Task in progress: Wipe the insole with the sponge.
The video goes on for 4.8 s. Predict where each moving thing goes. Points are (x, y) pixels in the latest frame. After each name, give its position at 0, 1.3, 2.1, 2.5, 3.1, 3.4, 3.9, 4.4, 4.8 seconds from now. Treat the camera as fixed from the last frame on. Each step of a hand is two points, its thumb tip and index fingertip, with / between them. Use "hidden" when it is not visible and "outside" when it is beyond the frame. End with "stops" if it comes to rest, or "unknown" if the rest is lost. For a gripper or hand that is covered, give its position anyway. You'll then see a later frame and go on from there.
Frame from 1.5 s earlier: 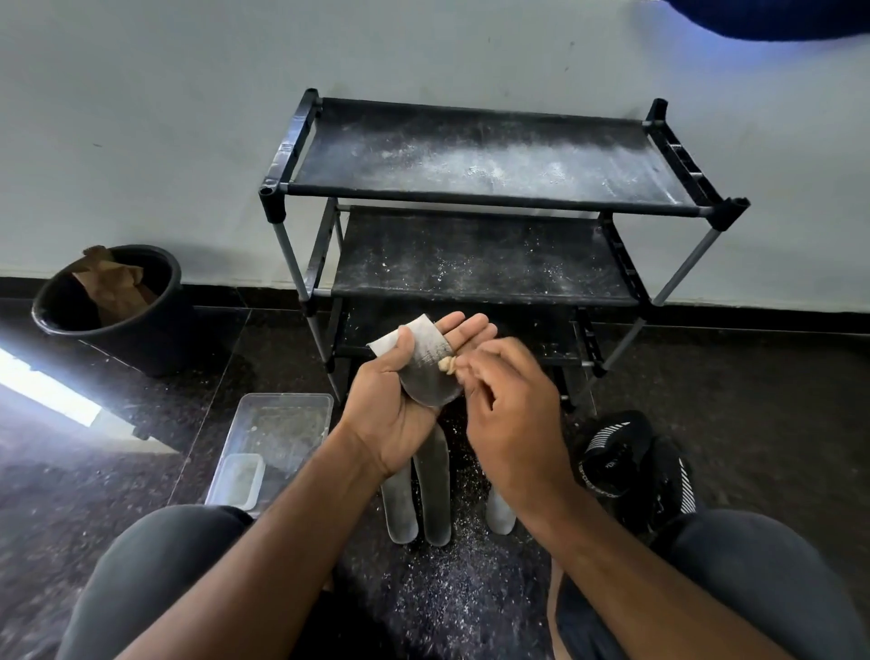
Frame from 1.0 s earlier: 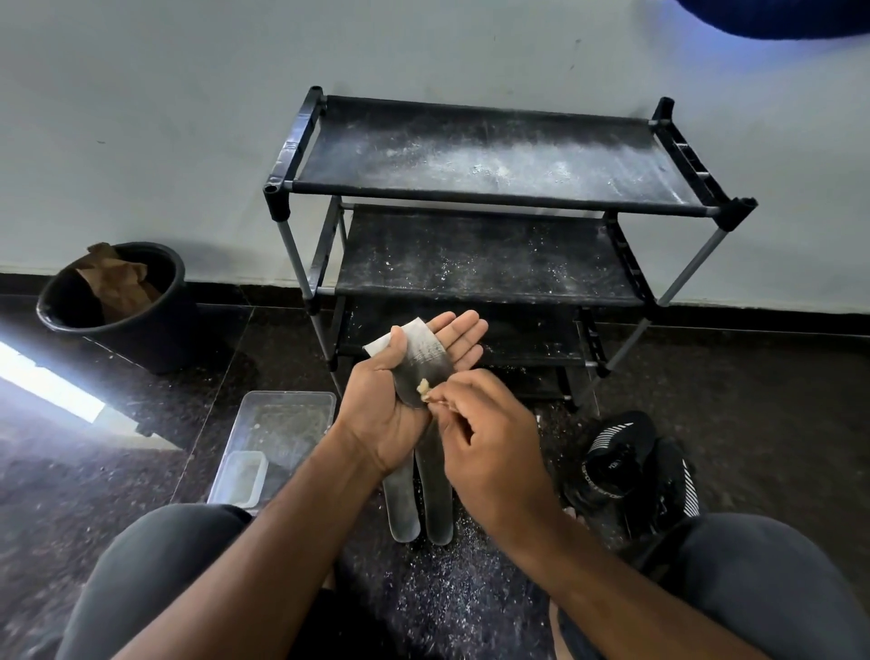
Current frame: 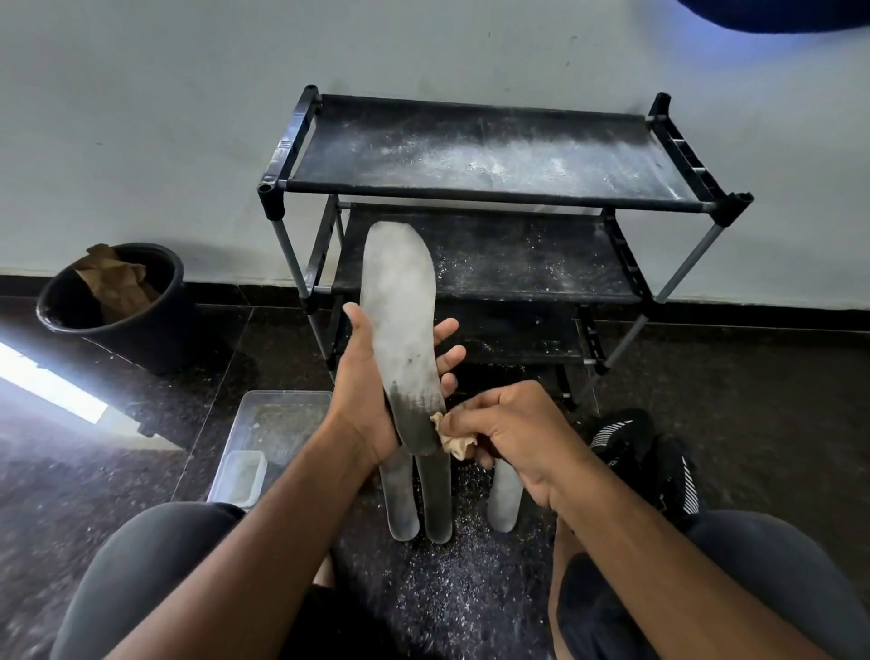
dusty grey insole: (404, 337) (419, 330) (439, 348) (450, 344) (424, 347) (442, 346) (429, 349) (439, 346) (442, 348)
small beige sponge: (455, 438) (432, 390) (422, 401) (429, 400) (414, 402) (426, 385) (414, 408) (425, 392) (423, 397)
left hand: (352, 302)/(430, 312) (376, 316)/(478, 346) (397, 324)/(490, 364) (406, 326)/(490, 368) (380, 324)/(463, 360) (396, 332)/(469, 359) (384, 329)/(461, 362) (399, 336)/(465, 357) (400, 336)/(467, 364)
right hand: (441, 426)/(448, 432) (448, 397)/(435, 401) (436, 395)/(421, 396) (442, 389)/(427, 385) (423, 403)/(418, 395) (436, 390)/(428, 385) (424, 404)/(415, 404) (434, 390)/(428, 386) (430, 398)/(423, 396)

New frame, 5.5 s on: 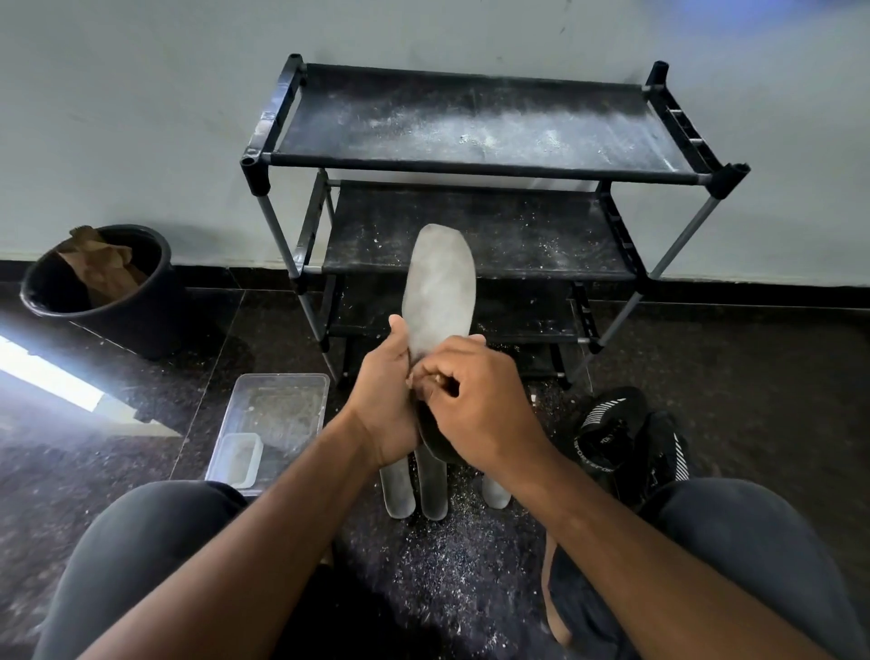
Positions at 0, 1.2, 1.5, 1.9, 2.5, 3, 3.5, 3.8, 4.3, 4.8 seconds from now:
dusty grey insole: (436, 329) (425, 344) (425, 341) (427, 341) (428, 341) (419, 342) (408, 340) (406, 342) (415, 332) (416, 333)
small beige sponge: (412, 382) (440, 377) (441, 370) (436, 375) (424, 385) (417, 394) (429, 382) (472, 351) (441, 350) (437, 359)
left hand: (397, 314)/(467, 342) (379, 312)/(439, 336) (387, 311)/(448, 339) (391, 311)/(446, 337) (395, 309)/(458, 337) (374, 301)/(452, 329) (357, 297)/(443, 316) (350, 292)/(433, 310) (371, 293)/(437, 328) (384, 293)/(441, 336)
right hand: (421, 377)/(411, 380) (455, 371)/(444, 378) (454, 367)/(446, 375) (446, 365)/(437, 376) (433, 371)/(428, 373) (424, 387)/(421, 388) (437, 377)/(432, 380) (475, 347)/(470, 349) (445, 347)/(443, 345) (442, 356)/(440, 358)

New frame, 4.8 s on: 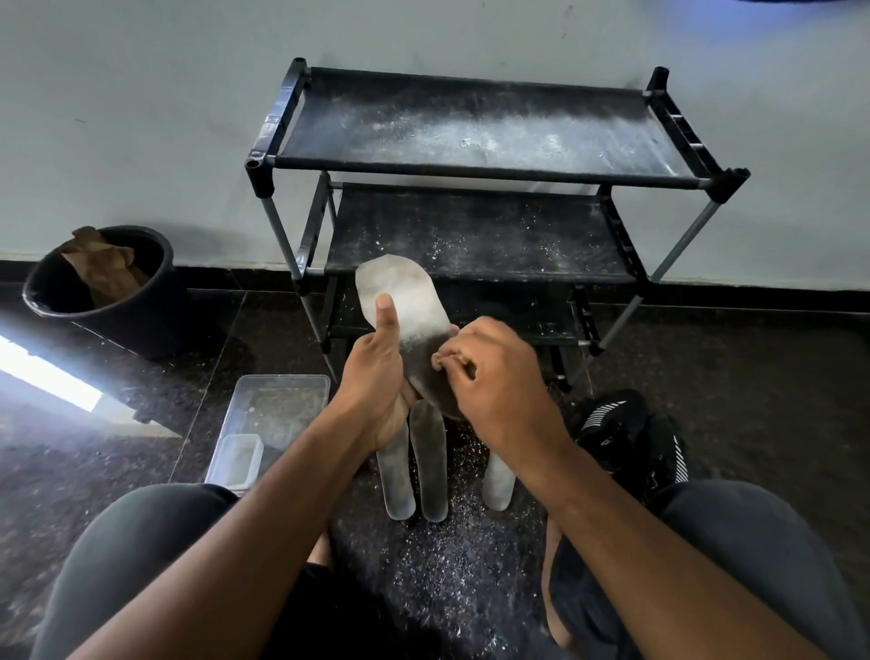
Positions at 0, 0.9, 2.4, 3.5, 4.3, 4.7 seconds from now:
small beige sponge: (439, 361) (443, 361) (430, 363) (424, 376) (452, 344) (423, 380)
left hand: (387, 295)/(444, 337) (378, 294)/(434, 335) (402, 304)/(432, 356) (395, 306)/(459, 336) (393, 304)/(454, 337) (376, 300)/(443, 334)
right hand: (445, 358)/(442, 360) (444, 360)/(443, 365) (439, 357)/(438, 359) (437, 368)/(429, 375) (461, 346)/(456, 338) (424, 389)/(416, 350)

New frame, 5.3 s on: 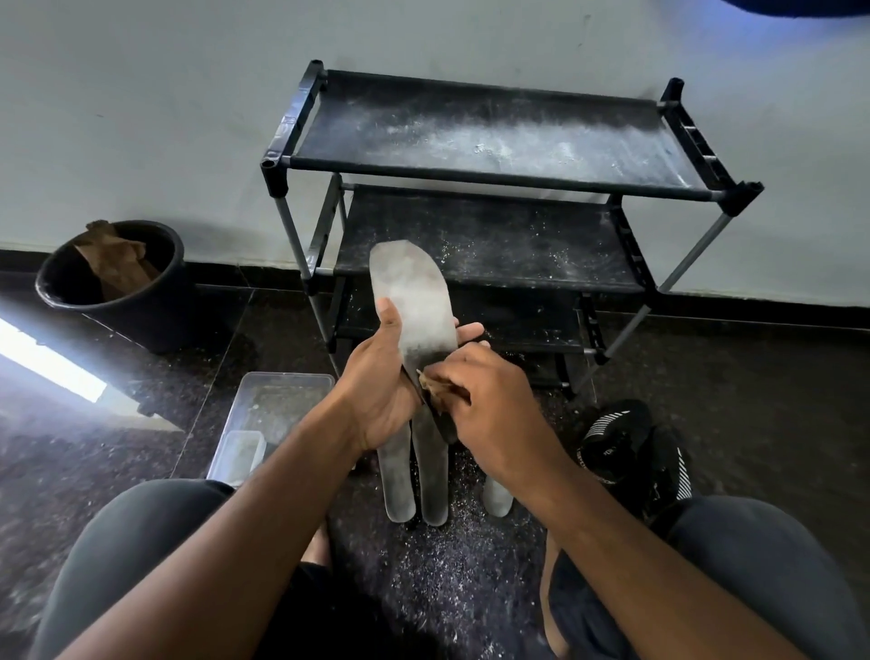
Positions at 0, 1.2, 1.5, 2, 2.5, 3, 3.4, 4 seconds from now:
dusty grey insole: (423, 337) (414, 343) (433, 343) (435, 328) (431, 343) (456, 333) (447, 343) (434, 356)
small beige sponge: (430, 385) (426, 380) (435, 367) (438, 361) (418, 395) (433, 374) (428, 390) (413, 402)
left hand: (386, 300)/(459, 327) (377, 297)/(448, 324) (409, 310)/(477, 354) (406, 311)/(477, 344) (378, 294)/(467, 334) (399, 313)/(469, 350) (391, 314)/(476, 357) (391, 302)/(469, 347)
right hand: (440, 387)/(424, 368) (442, 387)/(431, 383) (455, 364)/(450, 348) (437, 373)/(441, 340) (418, 395)/(416, 375) (451, 378)/(439, 371) (441, 381)/(425, 373) (427, 391)/(409, 387)

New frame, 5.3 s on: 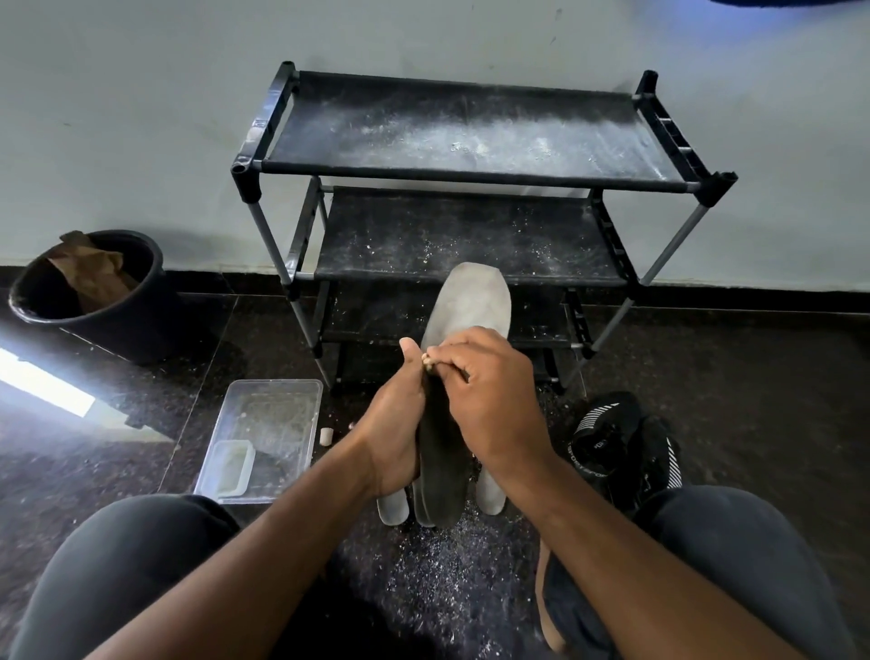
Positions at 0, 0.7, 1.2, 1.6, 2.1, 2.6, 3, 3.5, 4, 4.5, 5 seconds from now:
dusty grey insole: (442, 392) (427, 377) (431, 388) (442, 399) (438, 388) (426, 364) (427, 364) (422, 366) (426, 368) (429, 367) (433, 354)
small beige sponge: (428, 361) (409, 378) (414, 372) (427, 362) (429, 363) (419, 380) (422, 378) (410, 388) (434, 365) (439, 361) (447, 359)
left hand: (411, 338)/(477, 363) (376, 328)/(460, 359) (380, 330)/(456, 372) (397, 343)/(472, 374) (401, 333)/(469, 368) (391, 324)/(445, 362) (397, 329)/(456, 360) (394, 327)/(445, 363) (397, 329)/(446, 364) (395, 331)/(445, 360) (418, 343)/(449, 364)
right hand: (436, 356)/(426, 354) (416, 373)/(404, 372) (425, 371)/(412, 366) (435, 361)/(427, 352) (440, 362)/(431, 356) (431, 378)/(426, 388) (436, 376)/(426, 374) (421, 386)/(417, 390) (442, 367)/(438, 367) (449, 362)/(443, 361) (454, 358)/(450, 358)

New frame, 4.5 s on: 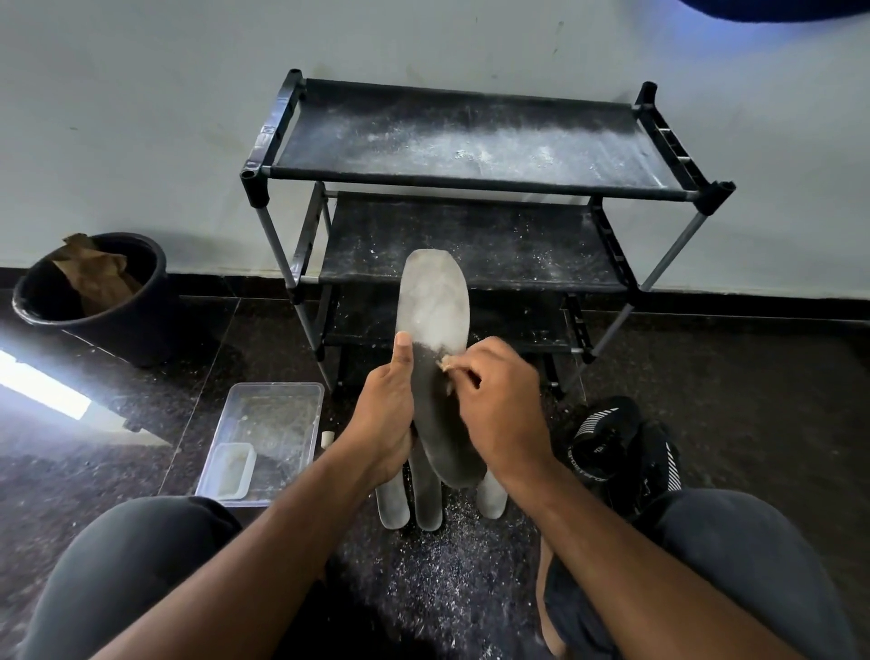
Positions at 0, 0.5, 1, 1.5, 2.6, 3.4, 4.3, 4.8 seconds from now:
dusty grey insole: (434, 370) (438, 357) (436, 357) (435, 360) (449, 408) (441, 388) (438, 376) (437, 373)
small beige sponge: (444, 365) (451, 363) (457, 368) (460, 372) (474, 355) (445, 371) (447, 370) (453, 371)
left hand: (401, 335)/(449, 364) (424, 347)/(454, 367) (419, 346)/(451, 364) (418, 344)/(455, 361) (452, 411)/(470, 402) (442, 407)/(465, 394) (427, 404)/(450, 381) (426, 401)/(445, 383)
right hand: (454, 366)/(448, 364) (459, 362)/(455, 362) (463, 364)/(461, 364) (464, 368)/(460, 370) (483, 354)/(474, 353) (458, 369)/(451, 372) (456, 369)/(455, 375) (464, 368)/(457, 373)

